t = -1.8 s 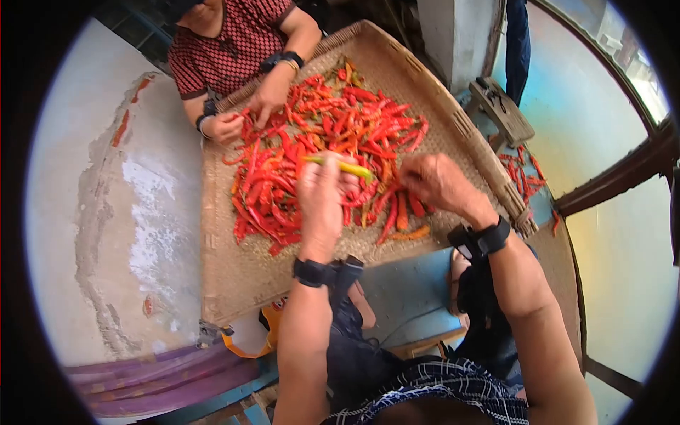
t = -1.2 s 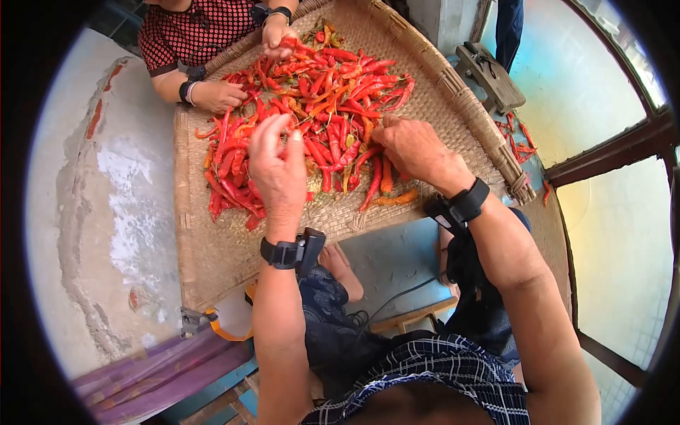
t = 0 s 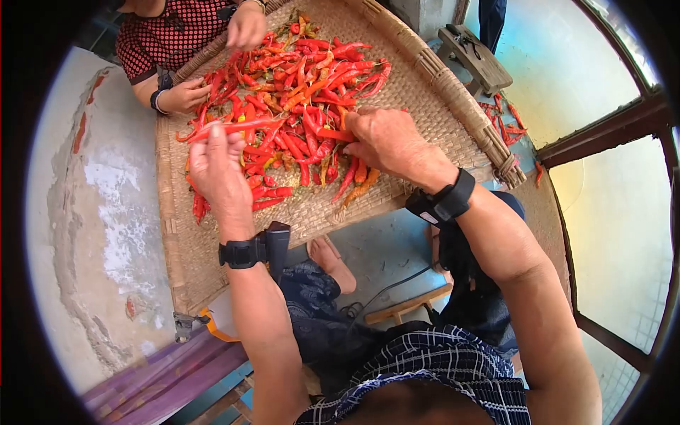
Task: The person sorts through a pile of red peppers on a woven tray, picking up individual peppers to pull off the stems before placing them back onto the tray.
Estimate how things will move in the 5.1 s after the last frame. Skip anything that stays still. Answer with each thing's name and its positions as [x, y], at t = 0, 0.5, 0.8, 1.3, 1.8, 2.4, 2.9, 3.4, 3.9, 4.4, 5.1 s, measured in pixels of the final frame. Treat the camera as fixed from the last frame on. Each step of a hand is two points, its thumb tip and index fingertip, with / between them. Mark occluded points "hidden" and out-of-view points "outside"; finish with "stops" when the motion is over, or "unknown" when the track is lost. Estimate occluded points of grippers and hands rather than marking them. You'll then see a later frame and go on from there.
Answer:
long orange-red pepper: [336, 135] [293, 120] [210, 122] hidden hidden hidden hidden hidden hidden hidden hidden
orange pepper: hidden hidden hidden [355, 118] [346, 80] [210, 125] [222, 124] stops
yellow-orange pepper: hidden hidden hidden hidden hidden hidden [348, 102] [279, 92] [256, 147] [241, 196] [241, 196]
orange-red pepper: hidden hidden hidden hidden [389, 143] [389, 143] [389, 143] [389, 143] [368, 126] [304, 133] hidden
left hand: [212, 128]/[215, 126] [303, 130]/[305, 126] [205, 130]/[221, 123] [324, 154]/[318, 149] [227, 128]/[212, 125] [196, 141]/[204, 138] [270, 137]/[271, 124] [292, 117]/[295, 119] [216, 141]/[210, 136] [313, 131]/[321, 137] [321, 136]/[303, 121]
right hand: [350, 146]/[360, 134] [325, 140]/[328, 135] [341, 144]/[344, 137] [365, 135]/[375, 128] [357, 95]/[363, 109] [350, 110]/[347, 103] [348, 116]/[351, 109] [348, 96]/[347, 104] [390, 130]/[401, 122] [331, 145]/[339, 144] [360, 121]/[362, 114]

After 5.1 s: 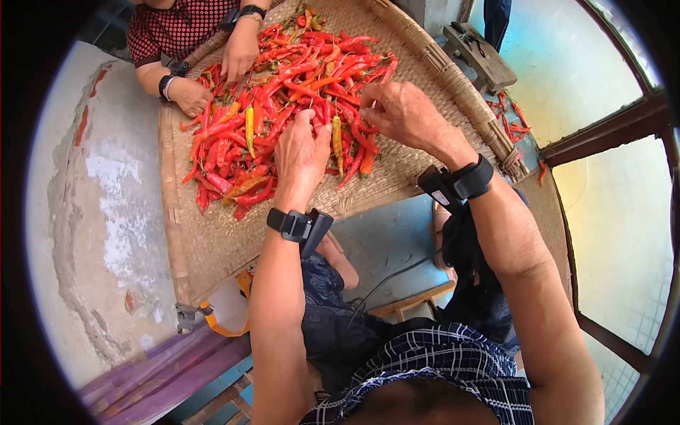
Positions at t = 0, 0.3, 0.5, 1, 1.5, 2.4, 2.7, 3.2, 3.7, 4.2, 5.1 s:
plump red pepper: hidden [335, 102] [358, 109] [307, 115] hidden hidden hidden hidden hidden hidden hidden
olive-yellow pepper: [337, 140] [363, 143] [391, 146] stops
tapered red pepper: hidden hidden hidden hidden [345, 121] [323, 139] [326, 169] [210, 142] hidden hidden hidden
left hand: [328, 127]/[310, 112] [353, 130]/[349, 115] [359, 131]/[362, 117] [275, 119]/[270, 112] [268, 126]/[260, 115] [318, 130]/[310, 116] [327, 156]/[321, 142] [216, 145]/[209, 140] [342, 128]/[336, 116] [282, 129]/[267, 117] [224, 134]/[199, 121]
right hand: [368, 113]/[370, 105] [378, 107]/[380, 100] [377, 105]/[371, 95] [348, 122]/[347, 112] [366, 123]/[372, 111] [345, 135]/[344, 124] [338, 148]/[324, 118] [350, 92]/[367, 100] [354, 84]/[361, 114] [369, 110]/[372, 104] [360, 129]/[358, 122]

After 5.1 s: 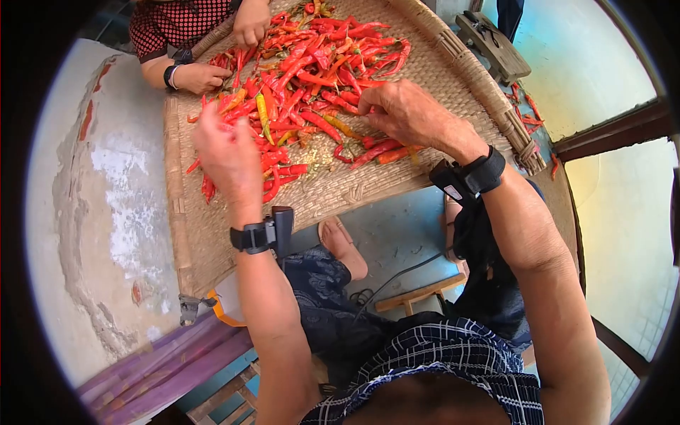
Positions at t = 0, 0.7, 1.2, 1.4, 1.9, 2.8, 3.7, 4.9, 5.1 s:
short red pepper: hidden [327, 105] [207, 118] hidden hidden hidden hidden hidden hidden
slim red pepper: [374, 152] [374, 152] [374, 152] [374, 152] [356, 116] hidden hidden hidden hidden
left hand: [229, 122]/[202, 110] [327, 105]/[325, 104] [212, 123]/[197, 123] [248, 105]/[219, 92] [349, 126]/[348, 121] [308, 131]/[298, 111] [262, 126]/[247, 107] [240, 114]/[230, 105] [246, 120]/[227, 112]
right hand: [372, 116]/[370, 109] [360, 109]/[363, 99] [376, 143]/[379, 135] [386, 125]/[388, 119] [411, 106]/[410, 102] [385, 120]/[379, 112] [380, 129]/[387, 119] [352, 81]/[366, 89] [346, 91]/[357, 99]

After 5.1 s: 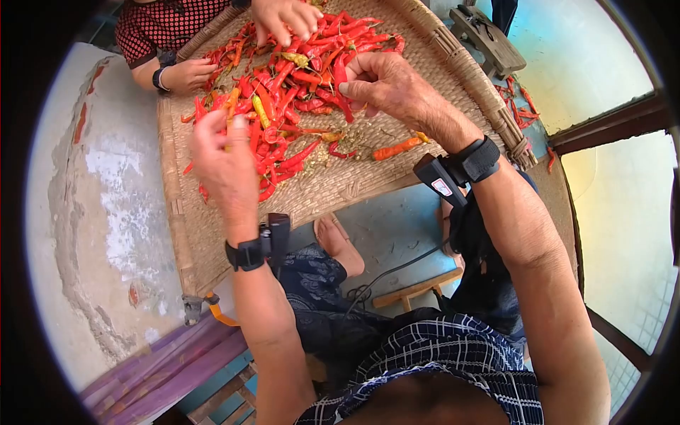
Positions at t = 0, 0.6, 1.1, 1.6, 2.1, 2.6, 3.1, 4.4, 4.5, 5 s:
dark red pepper: [342, 85] [219, 121] hidden hidden hidden hidden hidden hidden hidden hidden
long mustard-yellow pepper: hidden hidden [393, 76] [347, 111] [242, 143] [233, 145] [233, 145] [233, 145] [233, 145] hidden
wrinkled orange pepper: [395, 149] [395, 149] [403, 150] [305, 97] hidden hidden hidden hidden hidden hidden
left hand: [239, 118]/[220, 110] [234, 120]/[210, 109] [384, 155]/[381, 149] [312, 110]/[305, 96] [234, 125]/[219, 113] [331, 127]/[332, 108] [239, 132]/[219, 115] [349, 102]/[346, 97] [322, 96]/[319, 91] [229, 127]/[218, 114]
right hand: [340, 87]/[351, 94] [401, 112]/[408, 100] [395, 69]/[387, 64] [350, 112]/[345, 109] [419, 127]/[424, 113] [345, 123]/[349, 121] [335, 115]/[321, 75] [384, 102]/[380, 100] [389, 93]/[384, 90] [367, 84]/[362, 79]

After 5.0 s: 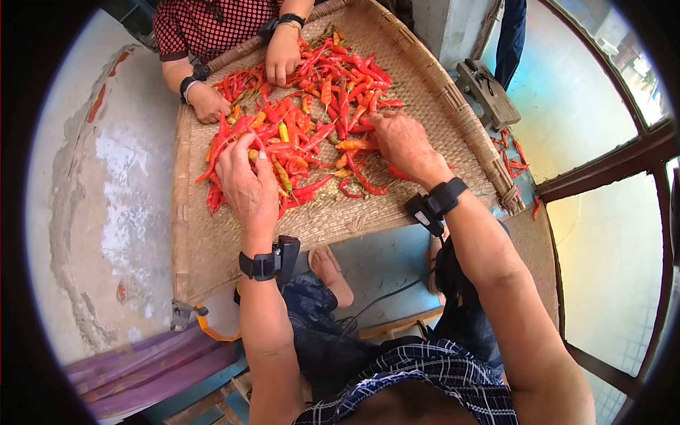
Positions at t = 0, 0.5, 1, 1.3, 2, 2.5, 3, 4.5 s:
red pepper: hidden [353, 143] [263, 120] hidden hidden hidden hidden hidden
bunch of orange and red peppers: hidden hidden hidden hidden [321, 133] [254, 147] hidden hidden
left hand: [261, 150]/[251, 136] [338, 161]/[333, 129] [265, 142]/[251, 128] [287, 148]/[275, 126] [314, 136]/[319, 128] [243, 145]/[245, 138] [248, 149]/[226, 130] [331, 157]/[335, 137]
right hand: [382, 131]/[378, 126] [374, 141]/[381, 142] [366, 153]/[364, 143] [365, 160]/[366, 153] [357, 152]/[353, 123] [342, 164]/[344, 159] [342, 136]/[343, 121] [356, 155]/[354, 150]

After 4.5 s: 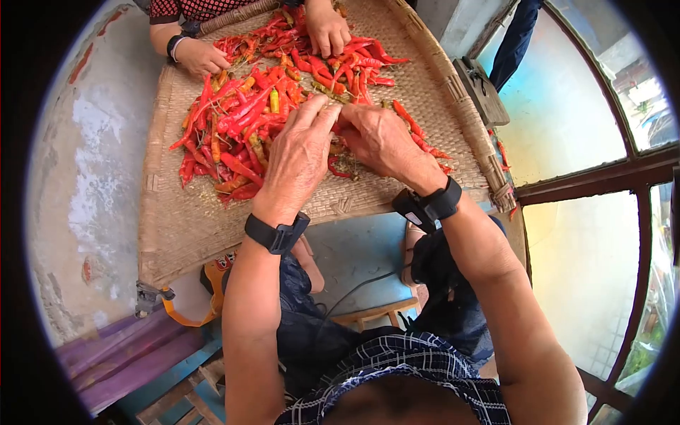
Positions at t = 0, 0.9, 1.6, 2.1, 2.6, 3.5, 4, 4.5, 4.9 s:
bright orange pepper: hidden hidden hidden hidden hidden [346, 96] [340, 117] [251, 110] hidden
orange-red pepper: hidden hidden hidden hidden hidden hidden hidden [340, 107] [279, 104]
left hand: [326, 131]/[334, 109] [332, 113]/[336, 92] [362, 130]/[370, 113] [227, 108]/[219, 80] [340, 122]/[341, 109] [300, 112]/[304, 91] [335, 113]/[335, 105] [309, 109]/[287, 78] [256, 104]/[252, 98]
right hand: [350, 132]/[349, 127] [420, 114]/[419, 115] [392, 127]/[388, 118] [366, 117]/[375, 111] [377, 114]/[379, 112] [361, 111]/[368, 105] [361, 128]/[366, 114] [351, 111]/[352, 110] [338, 107]/[339, 101]

